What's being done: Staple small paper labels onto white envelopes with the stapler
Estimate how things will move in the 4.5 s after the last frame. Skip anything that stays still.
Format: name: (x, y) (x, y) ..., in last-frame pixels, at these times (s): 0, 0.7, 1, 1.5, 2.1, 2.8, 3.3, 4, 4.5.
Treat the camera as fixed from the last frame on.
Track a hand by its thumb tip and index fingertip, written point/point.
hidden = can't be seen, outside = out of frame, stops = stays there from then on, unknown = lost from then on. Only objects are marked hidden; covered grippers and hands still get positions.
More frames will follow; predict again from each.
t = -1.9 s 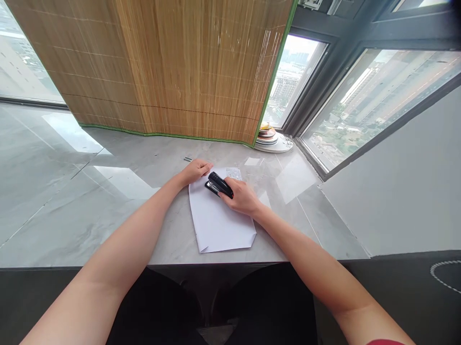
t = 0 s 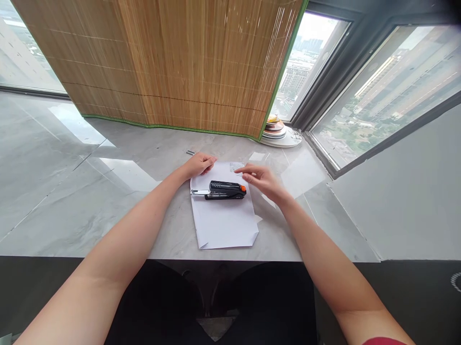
black stapler with orange button: (225, 191) (244, 164) (236, 166) (240, 165) (223, 194) (224, 196) (224, 196) (224, 196) (239, 172)
strip of metal staples: (190, 152) (190, 152) (190, 152) (190, 152) (190, 152) (190, 152) hidden hidden (203, 147)
strip of metal staples: hidden hidden hidden (214, 166) (213, 154) (230, 167) (276, 156) (272, 160) (272, 160)
left hand: (221, 160)/(207, 171) (217, 148)/(221, 164) (214, 153)/(226, 164) (212, 149)/(216, 159) (223, 149)/(224, 151) (235, 172)/(227, 164) (190, 158)/(197, 153) (189, 153)/(193, 155) (210, 149)/(210, 149)
right hand: (237, 179)/(232, 176) (246, 169)/(239, 159) (242, 171)/(229, 168) (243, 169)/(235, 163) (222, 198)/(220, 189) (230, 174)/(227, 172) (276, 155)/(276, 159) (227, 197)/(221, 184) (238, 177)/(238, 169)

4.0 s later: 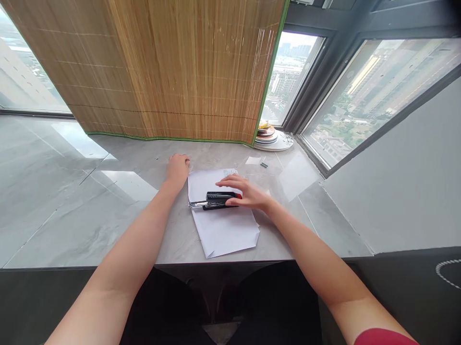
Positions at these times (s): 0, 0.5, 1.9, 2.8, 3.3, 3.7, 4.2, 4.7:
black stapler with orange button: (222, 200) (236, 177) (235, 180) (240, 182) (257, 171) (254, 174) (252, 174) (249, 174)
strip of metal staples: hidden (200, 156) (216, 178) hidden hidden hidden hidden hidden
left hand: (187, 161)/(191, 164) (207, 157)/(207, 157) (225, 185)/(223, 184) (233, 188)/(232, 177) (210, 168)/(211, 173) (215, 169)/(216, 171) (233, 200)/(240, 190) (236, 200)/(241, 189)
right hand: (224, 201)/(218, 189) (234, 182)/(234, 174) (235, 184)/(233, 178) (234, 187)/(234, 179) (252, 174)/(253, 167) (247, 178)/(248, 172) (243, 173)/(238, 168) (241, 174)/(234, 170)

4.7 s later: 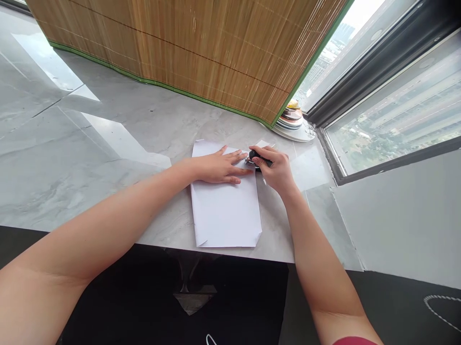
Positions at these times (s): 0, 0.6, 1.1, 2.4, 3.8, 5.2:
black stapler with orange button: (259, 159) (256, 160) (254, 160) (243, 161) (272, 181) (221, 169)
white paper sheets with stapled corner: (225, 197) (225, 197) (225, 197) (225, 197) (271, 209) (214, 194)
left hand: (239, 186)/(247, 174) (240, 184)/(251, 176) (239, 185)/(250, 175) (220, 144)/(228, 147) (191, 122)/(193, 122) (146, 92)/(132, 93)
right hand: (253, 157)/(246, 149) (252, 158)/(244, 151) (250, 159)/(241, 155) (239, 161)/(248, 165) (270, 189)/(268, 176) (219, 147)/(225, 135)

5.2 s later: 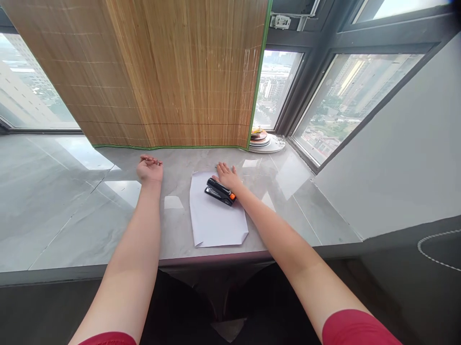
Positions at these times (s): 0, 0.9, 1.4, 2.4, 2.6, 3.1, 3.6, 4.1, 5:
black stapler with orange button: (220, 192) (220, 192) (196, 192) (235, 183) (232, 185) (234, 186) (234, 186) (237, 178) (239, 172)
white paper sheets with stapled corner: (218, 212) (233, 208) stops
left hand: (157, 158)/(149, 161) (147, 157)/(142, 165) (149, 155)/(145, 164) (212, 180)/(215, 178) (214, 183)/(217, 181) (220, 199)/(221, 187) (218, 198)/(221, 183) (205, 154)/(217, 170) (211, 169)/(219, 170)
right hand: (213, 176)/(216, 166) (256, 172)/(254, 177) (194, 197)/(198, 189) (239, 186)/(237, 182) (238, 187)/(233, 183) (248, 180)/(237, 179) (246, 178)/(238, 179) (239, 181)/(237, 176) (243, 177)/(238, 172)

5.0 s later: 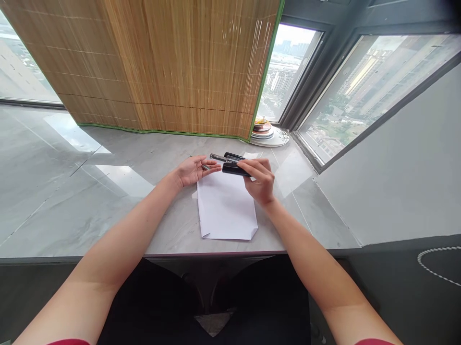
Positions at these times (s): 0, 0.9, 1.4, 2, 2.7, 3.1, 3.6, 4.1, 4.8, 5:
black stapler with orange button: (236, 165) (228, 188) (227, 187) (228, 188) (228, 188) (228, 188) (239, 173) stops
strip of metal staples: (205, 168) (214, 165) (221, 170) (257, 156) (262, 163) stops
strip of metal staples: (191, 158) (191, 158) (191, 158) (193, 158) (202, 153) (202, 154) (217, 163) (216, 169) stops
left hand: (207, 159)/(215, 161) (223, 165)/(227, 163) (223, 174)/(232, 168) (192, 160)/(195, 159) (205, 149)/(206, 149) (209, 153)/(206, 154) (222, 167)/(220, 166) (224, 173)/(223, 172) stops
right hand: (240, 170)/(235, 165) (232, 180)/(225, 171) (230, 182)/(220, 177) (255, 159)/(255, 157) (262, 170)/(257, 162) (248, 164)/(242, 165) (238, 176)/(236, 168) stops

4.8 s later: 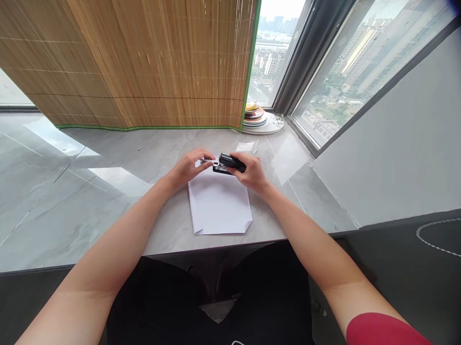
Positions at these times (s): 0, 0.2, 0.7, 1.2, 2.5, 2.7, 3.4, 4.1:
black stapler with orange button: (230, 164) (231, 164) (233, 164) (228, 182) (253, 158) (250, 160) (243, 163) (240, 165)
left hand: (214, 164)/(214, 163) (215, 167)/(214, 164) (212, 166)/(212, 163) (221, 195)/(223, 178) (200, 158)/(204, 160) (203, 162)/(208, 164) (229, 187)/(238, 177) (230, 188)/(238, 176)
right hand: (228, 168)/(226, 159) (228, 168)/(227, 159) (230, 168)/(228, 159) (221, 187)/(218, 180) (248, 162)/(245, 154) (246, 164)/(242, 156) (234, 160)/(229, 156) (232, 163)/(225, 160)

